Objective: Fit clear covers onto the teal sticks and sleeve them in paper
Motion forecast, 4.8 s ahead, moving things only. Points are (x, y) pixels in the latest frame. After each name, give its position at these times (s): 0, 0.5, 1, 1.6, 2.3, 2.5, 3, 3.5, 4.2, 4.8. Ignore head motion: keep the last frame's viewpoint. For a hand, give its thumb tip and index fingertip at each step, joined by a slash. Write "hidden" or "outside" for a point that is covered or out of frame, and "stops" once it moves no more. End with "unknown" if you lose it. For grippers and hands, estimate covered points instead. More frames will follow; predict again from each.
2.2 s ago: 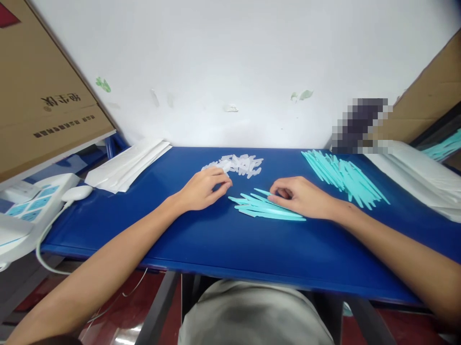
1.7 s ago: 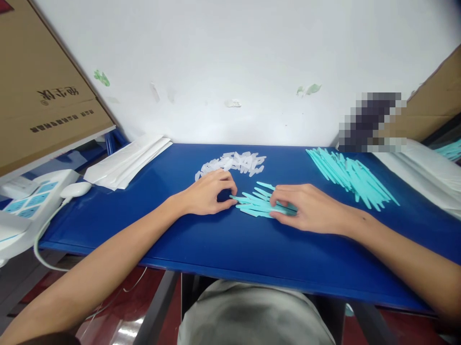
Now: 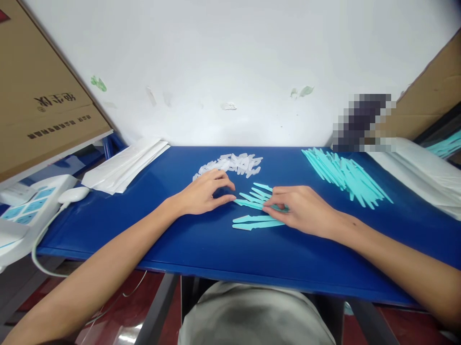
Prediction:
bunch of teal sticks: (258, 209) (256, 210) (257, 213) (261, 214) (264, 215) (262, 214) (266, 213) stops
small bunch of teal sticks: hidden hidden hidden hidden hidden hidden hidden hidden (325, 166) (276, 184)
left hand: (236, 199)/(235, 194) (237, 199)/(236, 193) (254, 222)/(258, 191) (253, 226)/(256, 189) (246, 211)/(250, 197) (245, 210)/(251, 196) (245, 215)/(254, 199) (245, 210)/(255, 189) (244, 210)/(253, 188) (241, 197)/(249, 176)
right hand: (268, 208)/(265, 211) (266, 208)/(265, 211) (263, 212)/(261, 211) (269, 214)/(261, 212) (271, 202)/(267, 203) (268, 203)/(261, 201) (277, 192)/(276, 189) (267, 195)/(264, 195) (329, 165)/(335, 174) (286, 187)/(289, 189)

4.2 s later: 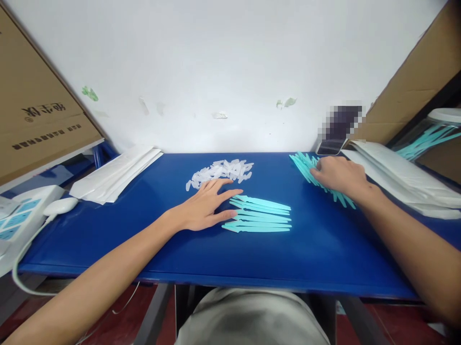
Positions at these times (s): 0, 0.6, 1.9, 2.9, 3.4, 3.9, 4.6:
small bunch of teal sticks: (311, 170) (267, 188) (253, 196) (249, 197) (255, 198) (255, 198) hidden
left hand: (237, 214)/(245, 193) (233, 202)/(241, 181) (235, 209)/(244, 193) (234, 208)/(243, 192) (222, 183)/(224, 182) (214, 183)/(215, 181) (224, 184)/(223, 185)
right hand: (314, 169)/(320, 177) (276, 190)/(279, 193) (261, 202)/(254, 198) (257, 214)/(250, 207) (262, 196)/(263, 196) (266, 194)/(266, 197) (271, 196)/(270, 195)

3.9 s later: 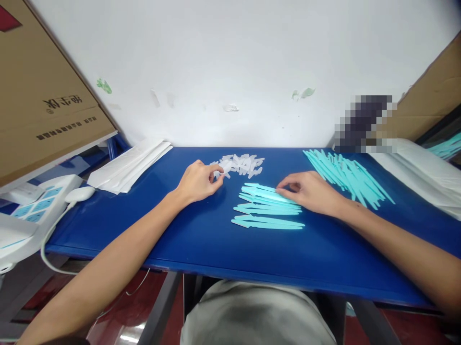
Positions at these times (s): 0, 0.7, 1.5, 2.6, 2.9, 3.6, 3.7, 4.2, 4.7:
teal stick: (269, 190) (274, 188) (273, 177) (275, 183) (273, 186) stops
teal stick: hidden hidden hidden hidden hidden hidden (270, 195) (275, 185) (275, 180)
clear cover: hidden (234, 178) (233, 170) (252, 181) (253, 182) stops
clear cover: hidden hidden hidden hidden (219, 181) (219, 181) (221, 181) (228, 183) (222, 175)
left hand: (223, 177)/(224, 176) (233, 178)/(231, 179) (233, 173)/(234, 169) (237, 174)/(239, 174) (218, 165)/(214, 173) (216, 184)/(220, 184) (217, 184)/(222, 184) (223, 185)/(231, 179) (220, 175)/(224, 175)
right hand: (277, 190)/(277, 193) (282, 192)/(280, 191) (280, 182)/(281, 185) (276, 184)/(277, 188) (277, 188)/(276, 189) (277, 199)/(278, 202) (279, 199)/(280, 202) (283, 192)/(288, 196) (282, 187)/(286, 191)

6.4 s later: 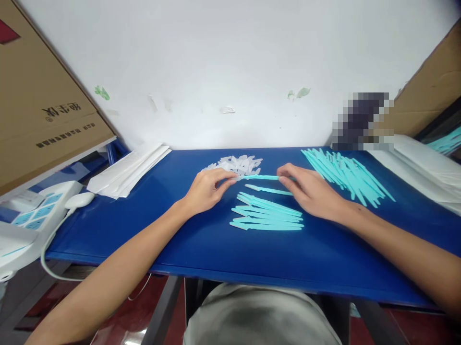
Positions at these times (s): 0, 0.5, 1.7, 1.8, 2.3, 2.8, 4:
teal stick: (271, 177) (274, 188) (269, 188) stops
teal stick: hidden hidden hidden hidden (268, 196) (269, 197) (268, 179)
clear cover: (242, 177) (255, 186) (253, 182) (253, 182) (253, 182) (253, 182) hidden
clear cover: hidden hidden hidden hidden (214, 179) (225, 174) (242, 179)
left hand: (236, 181)/(240, 180) (218, 170)/(219, 171) (206, 177)/(210, 177) (207, 178)/(210, 178) (212, 179)/(213, 179) (222, 175)/(226, 174) (242, 186)/(238, 183)
right hand: (280, 179)/(279, 182) (280, 187)/(283, 191) (272, 206)/(272, 207) (272, 206)/(272, 208) (277, 199)/(278, 203) (273, 202)/(278, 206) (282, 175)/(280, 177)

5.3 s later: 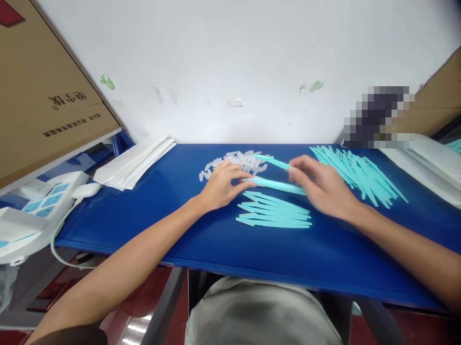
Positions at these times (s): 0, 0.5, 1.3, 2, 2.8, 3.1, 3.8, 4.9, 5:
teal stick: (279, 164) (286, 167) (278, 182) (273, 187) (277, 184) (277, 184) hidden hidden hidden
teal stick: hidden hidden hidden hidden (273, 196) (275, 197) (277, 183) stops
clear cover: (249, 180) (260, 183) hidden hidden hidden hidden hidden hidden hidden
clear cover: hidden (223, 175) (245, 175) (253, 184) hidden hidden hidden hidden hidden
left hand: (258, 185)/(255, 181) (222, 178)/(226, 175) (244, 180)/(245, 174) (257, 188)/(257, 183) (241, 182)/(237, 182) (242, 182)/(239, 181) (241, 173)/(241, 173) (228, 170)/(231, 167) (225, 171)/(227, 167)
right hand: (289, 170)/(287, 173) (294, 170)/(295, 177) (285, 182)/(290, 190) (279, 186)/(282, 194) (280, 202)/(283, 205) (284, 203)/(288, 205) (290, 192)/(296, 195) (285, 184)/(287, 189) (286, 182)/(290, 189)

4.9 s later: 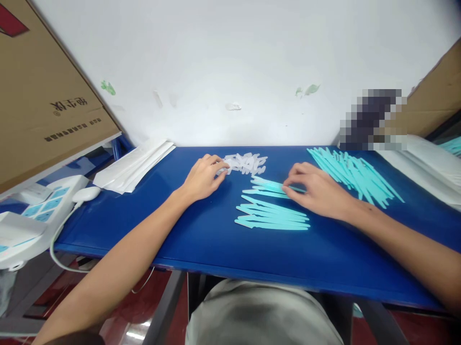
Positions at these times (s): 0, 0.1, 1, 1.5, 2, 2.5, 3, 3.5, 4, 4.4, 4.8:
teal stick: (270, 204) (270, 204) (272, 202) (276, 180) (276, 177) (275, 184) (276, 185) (276, 185) hidden hidden hidden
teal stick: hidden hidden hidden hidden hidden hidden (271, 210) (271, 208) (282, 185) (283, 177) (277, 182)
clear cover: hidden hidden (237, 184) (236, 179) (242, 177) (252, 183) hidden hidden hidden hidden hidden
clear cover: hidden hidden hidden hidden hidden hidden hidden (236, 185) (237, 169) (240, 170) (246, 178)
left hand: (227, 172)/(230, 170) (224, 173)/(226, 170) (236, 186)/(239, 184) (234, 182)/(239, 178) (238, 176)/(240, 175) (250, 180)/(251, 178) (223, 176)/(231, 170) (234, 185)/(239, 187) (234, 176)/(244, 167) (234, 173)/(241, 170) (242, 179)/(241, 178)
right hand: (284, 186)/(286, 191) (285, 183)/(289, 191) (285, 205)/(286, 211) (285, 184)/(284, 188) (286, 179)/(283, 178) (281, 186)/(278, 186) (280, 193)/(285, 191) (280, 209)/(282, 212) (295, 195)/(300, 199) (293, 181)/(291, 183) (287, 185)/(286, 187)

